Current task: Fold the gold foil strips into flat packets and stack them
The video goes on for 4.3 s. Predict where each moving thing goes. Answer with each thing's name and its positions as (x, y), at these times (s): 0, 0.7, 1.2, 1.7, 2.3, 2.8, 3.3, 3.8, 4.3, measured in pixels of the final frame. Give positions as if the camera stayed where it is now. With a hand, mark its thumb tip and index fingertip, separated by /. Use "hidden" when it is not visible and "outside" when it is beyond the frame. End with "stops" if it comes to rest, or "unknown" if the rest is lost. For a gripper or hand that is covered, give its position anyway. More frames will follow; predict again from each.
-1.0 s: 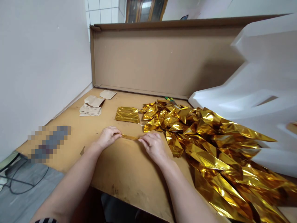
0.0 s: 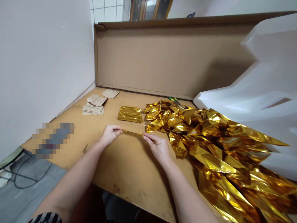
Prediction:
folded gold foil strip: (132, 133) (133, 132) (132, 133) (132, 135) (132, 137) (132, 138) stops
left hand: (122, 131)/(123, 130) (123, 131)/(123, 130) (124, 132)/(123, 130) (122, 132)/(122, 133) (123, 134)/(122, 135) (123, 134)/(122, 136) (124, 135)/(124, 135) stops
right hand: (143, 136)/(140, 134) (142, 136)/(140, 134) (142, 137)/(139, 134) (142, 137)/(138, 135) (142, 138)/(137, 135) (142, 139)/(135, 135) (140, 139)/(135, 137) (139, 138)/(135, 139) (140, 139)/(135, 140)

